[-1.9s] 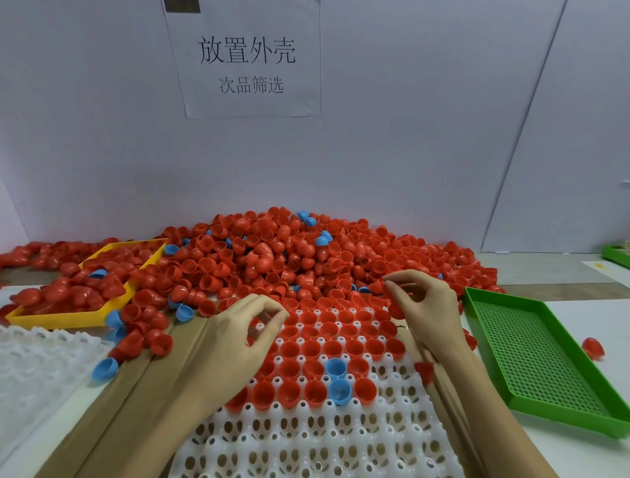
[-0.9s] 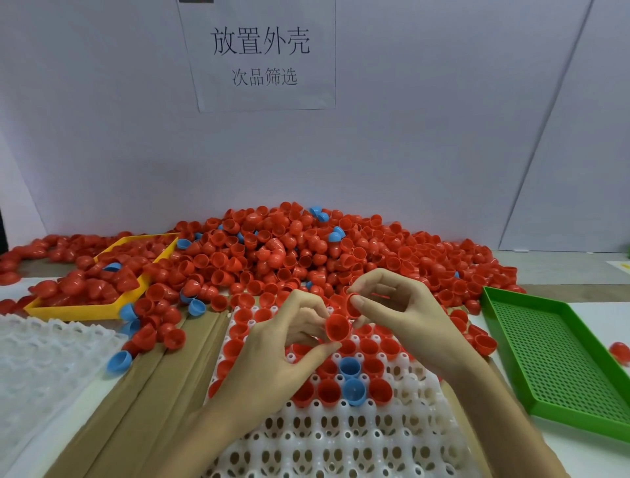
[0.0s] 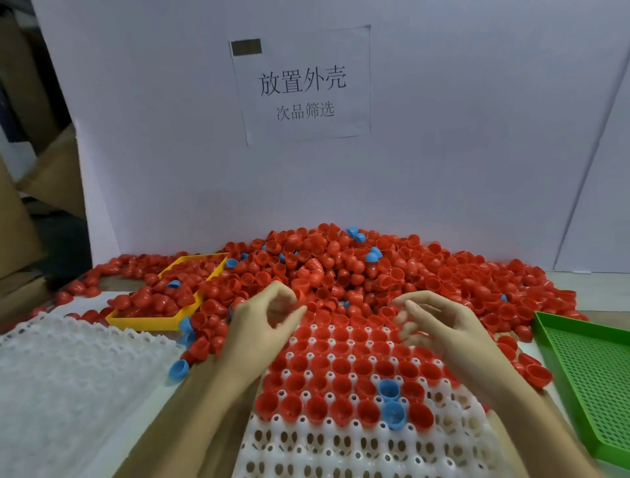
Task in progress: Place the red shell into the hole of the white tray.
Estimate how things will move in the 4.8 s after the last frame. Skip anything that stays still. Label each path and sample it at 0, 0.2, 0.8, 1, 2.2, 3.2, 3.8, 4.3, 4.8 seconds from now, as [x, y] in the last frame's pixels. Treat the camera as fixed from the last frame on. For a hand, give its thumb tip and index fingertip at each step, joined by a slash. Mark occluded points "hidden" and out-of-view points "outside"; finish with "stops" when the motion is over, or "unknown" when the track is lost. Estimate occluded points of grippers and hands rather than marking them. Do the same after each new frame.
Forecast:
red plastic shell: hidden hidden hidden hidden [366, 343] [388, 373] [435, 375] [450, 417] [445, 416]
red plastic shell: [398, 313] [404, 313] [407, 317] [408, 319] hidden hidden hidden [442, 392] hidden
red plastic shell: hidden hidden hidden hidden hidden hidden [344, 387] [346, 378] [364, 363]
red plastic shell: hidden hidden hidden hidden hidden hidden [321, 385] [321, 373] [347, 347]
left hand: [303, 312]/[298, 310] [219, 276]/[209, 276] [283, 286]/[285, 268] [280, 281]/[277, 259] [369, 358]/[372, 327] [389, 389]/[391, 364] [374, 415]/[367, 370] [365, 399]/[356, 371] [373, 376]/[372, 332]
right hand: [407, 304]/[392, 301] [408, 306]/[395, 306] [406, 308]/[395, 313] [406, 308]/[394, 314] [379, 334]/[365, 308] [395, 354]/[391, 348] [428, 365]/[426, 361] [440, 408]/[436, 397] [368, 368]/[363, 352]

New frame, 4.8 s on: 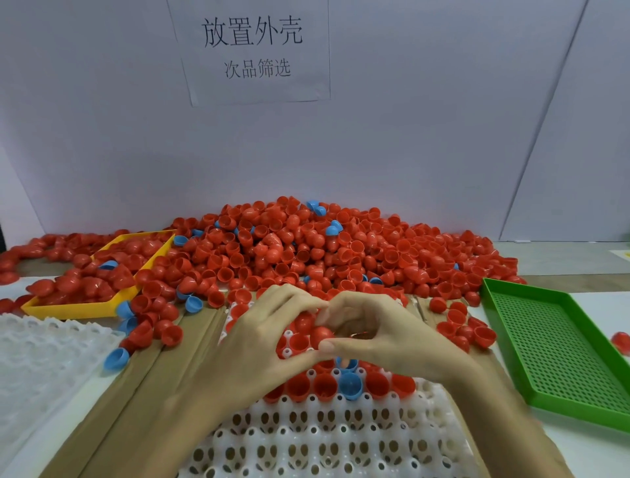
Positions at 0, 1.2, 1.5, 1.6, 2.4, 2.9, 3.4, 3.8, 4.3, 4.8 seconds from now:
red plastic shell: [322, 337] [338, 336] [400, 332] [418, 355] [416, 368] stops
red plastic shell: [304, 322] [379, 317] [395, 316] [410, 337] [409, 347] stops
red plastic shell: hidden hidden hidden hidden hidden hidden hidden hidden [339, 308] [312, 327]
left hand: [330, 350]/[328, 305] [325, 347]/[339, 285] [283, 308]/[297, 282] [274, 306]/[284, 292] [250, 304]/[237, 292] [247, 301]/[239, 292] [247, 296]/[237, 290] [247, 292]/[240, 289] [324, 326]/[340, 288] [315, 321]/[320, 322]
right hand: [324, 342]/[320, 326] [345, 330]/[340, 314] [403, 329]/[398, 310] [420, 349]/[413, 333] [422, 362]/[402, 355] [417, 263]/[409, 269] [418, 299]/[404, 265] [419, 284]/[417, 271] [360, 293]/[356, 294] [331, 316]/[339, 328]

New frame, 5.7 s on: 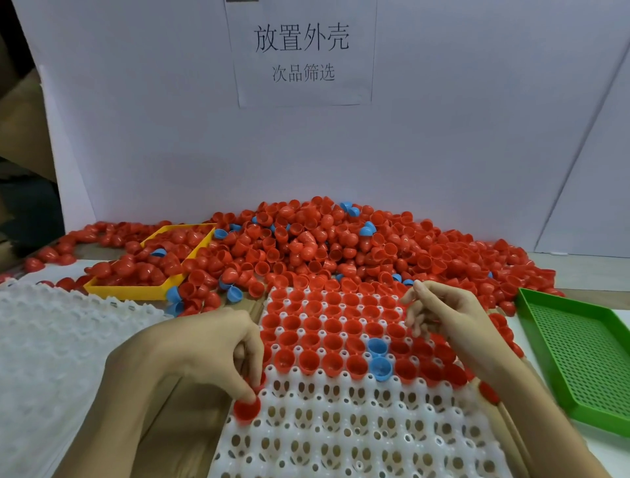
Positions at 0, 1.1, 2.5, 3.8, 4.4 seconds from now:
red plastic shell: hidden hidden [370, 314] [342, 337] [278, 395]
red plastic shell: hidden hidden hidden [367, 337] [288, 374]
left hand: [261, 400]/[263, 387] [293, 275]/[280, 310] [362, 313]/[373, 300] [339, 325]/[353, 331] [281, 383]/[290, 378]
right hand: [417, 280]/[400, 301] [459, 282]/[456, 277] [385, 313]/[375, 291] [377, 336]/[375, 334] [409, 298]/[393, 306]

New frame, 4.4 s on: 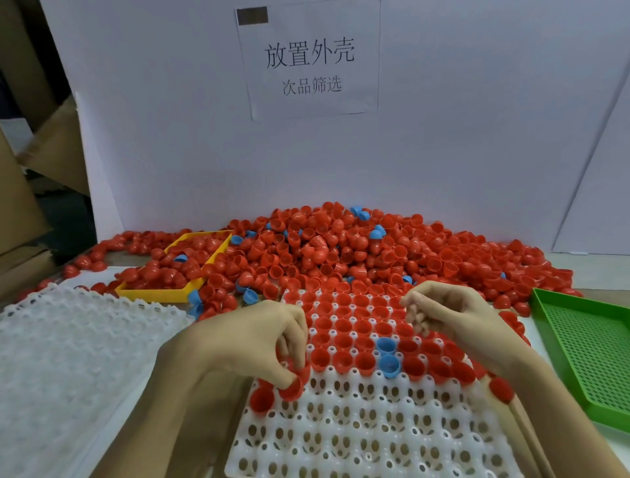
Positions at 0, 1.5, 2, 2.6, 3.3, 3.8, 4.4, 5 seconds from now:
red plastic shell: [290, 388] [287, 403] stops
red plastic shell: hidden hidden hidden [359, 304] [318, 400] [313, 405] stops
left hand: [293, 378]/[302, 373] [285, 285]/[277, 304] [298, 284]/[297, 290] [354, 310]/[351, 308] [326, 387]/[327, 383] [321, 394]/[322, 383] [330, 314]/[324, 336] [371, 327]/[383, 293]
right hand: [414, 297]/[400, 305] [448, 293]/[437, 271] [439, 270]/[433, 262] [377, 309]/[374, 299] [423, 284]/[408, 285] [508, 288]/[491, 277] [458, 320]/[453, 314] [389, 318]/[385, 309]

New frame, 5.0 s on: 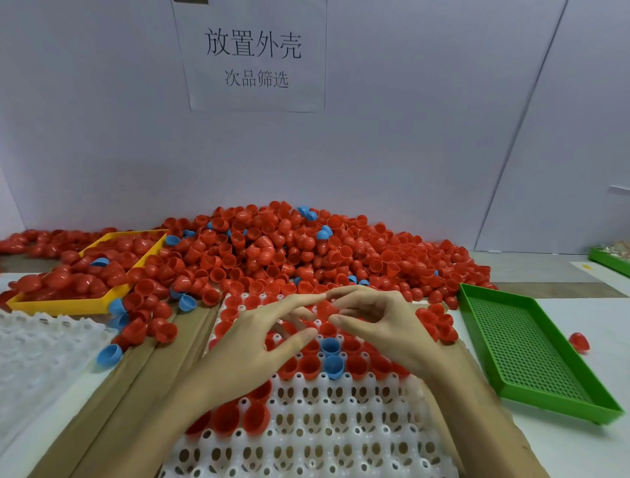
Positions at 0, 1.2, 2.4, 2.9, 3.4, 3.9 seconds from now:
red plastic shell: [327, 310] [306, 323] [284, 418] stops
red plastic shell: hidden hidden hidden [419, 316] [333, 344] [311, 358]
left hand: [315, 330]/[327, 294] [307, 320]/[303, 320] [299, 407]/[291, 404] [303, 361]/[290, 369] [320, 331]/[338, 302] [308, 347]/[316, 325]
right hand: [334, 319]/[330, 310] [319, 318]/[306, 311] [433, 309]/[425, 301] [431, 312]/[415, 302] [335, 317]/[331, 313] [325, 325]/[318, 321]

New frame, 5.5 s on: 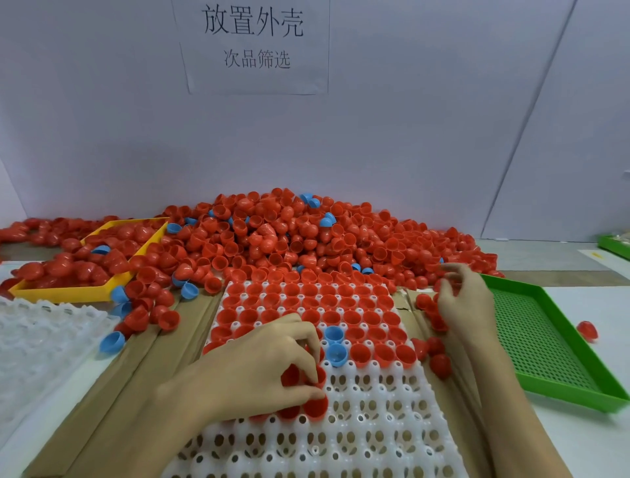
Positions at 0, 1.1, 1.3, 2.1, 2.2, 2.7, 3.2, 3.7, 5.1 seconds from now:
red plastic shell: hidden [342, 319] [336, 324] [331, 315] [334, 314] [333, 327] [332, 321] [346, 406] [345, 403]
red plastic shell: hidden [320, 313] [307, 310] [306, 302] [312, 300] [318, 305] [330, 339] [342, 374] [340, 374]
left hand: [329, 397]/[326, 386] [330, 321]/[347, 287] [318, 314]/[327, 297] [319, 312]/[307, 293] [320, 311]/[311, 306] [319, 322]/[324, 314] [318, 308]/[333, 306] [355, 402]/[358, 388] [345, 333]/[359, 295]
right hand: [445, 283]/[437, 271] [342, 311]/[330, 306] [340, 312]/[324, 304] [371, 279]/[359, 267] [344, 301]/[331, 293] [334, 305]/[315, 291] [317, 336]/[338, 318] [403, 263]/[394, 256] [347, 301]/[336, 272]

